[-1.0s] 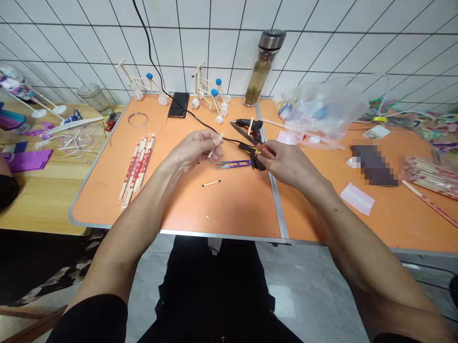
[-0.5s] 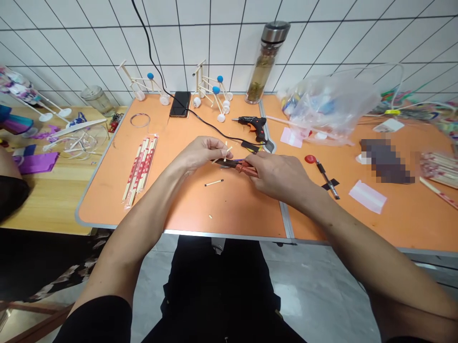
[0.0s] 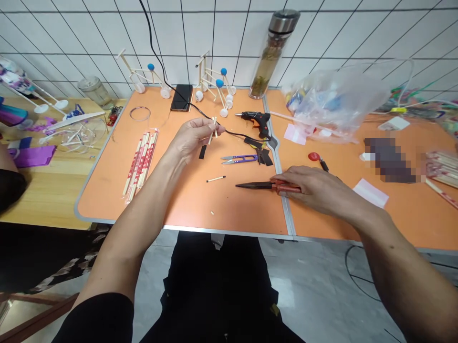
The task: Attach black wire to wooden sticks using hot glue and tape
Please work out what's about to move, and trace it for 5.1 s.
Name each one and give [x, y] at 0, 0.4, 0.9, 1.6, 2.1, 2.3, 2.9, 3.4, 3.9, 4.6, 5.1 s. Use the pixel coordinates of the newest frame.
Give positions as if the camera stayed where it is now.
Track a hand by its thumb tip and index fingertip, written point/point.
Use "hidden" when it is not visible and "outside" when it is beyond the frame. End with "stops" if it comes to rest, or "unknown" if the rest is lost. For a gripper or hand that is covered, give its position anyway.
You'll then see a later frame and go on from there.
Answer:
short wooden stick: [212, 134] [227, 145] [230, 146] [234, 147] [235, 149] [229, 145] [236, 146] [239, 142] [238, 142] [248, 139] [251, 145]
short wooden stick: [215, 127] [231, 144] [236, 144] [237, 146] [236, 146] [237, 157] [238, 181] stops
left hand: [219, 124]/[215, 128] [239, 138]/[231, 142] [246, 139]/[233, 143] [249, 144]/[233, 142] [249, 139]/[235, 140] [237, 128]/[225, 135] [232, 117]/[223, 132] [237, 133]/[229, 138] [241, 127]/[229, 136] [243, 139]/[235, 142] [256, 150]/[240, 157]
right hand: [278, 185]/[272, 185] [258, 161]/[256, 143] [230, 156]/[229, 147] [233, 154]/[238, 156] [234, 152]/[239, 155] [242, 165]/[249, 170] [241, 156]/[243, 163] [241, 146]/[243, 154] [237, 148]/[239, 143] [261, 128]/[256, 130] [256, 132]/[254, 131]

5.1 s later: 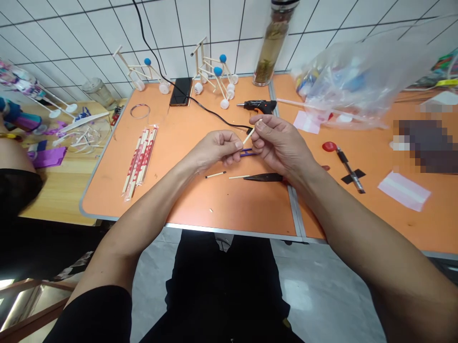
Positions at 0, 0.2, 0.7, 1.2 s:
short wooden stick: [249, 136] [247, 138] [250, 145] [247, 151]
left hand: [254, 142]/[238, 150] [250, 146]/[238, 152] [153, 137]/[150, 139] [145, 163]/[143, 163]
right hand: [252, 121]/[252, 120] [249, 122]/[248, 133] [243, 124]/[246, 143] [240, 131]/[242, 148]

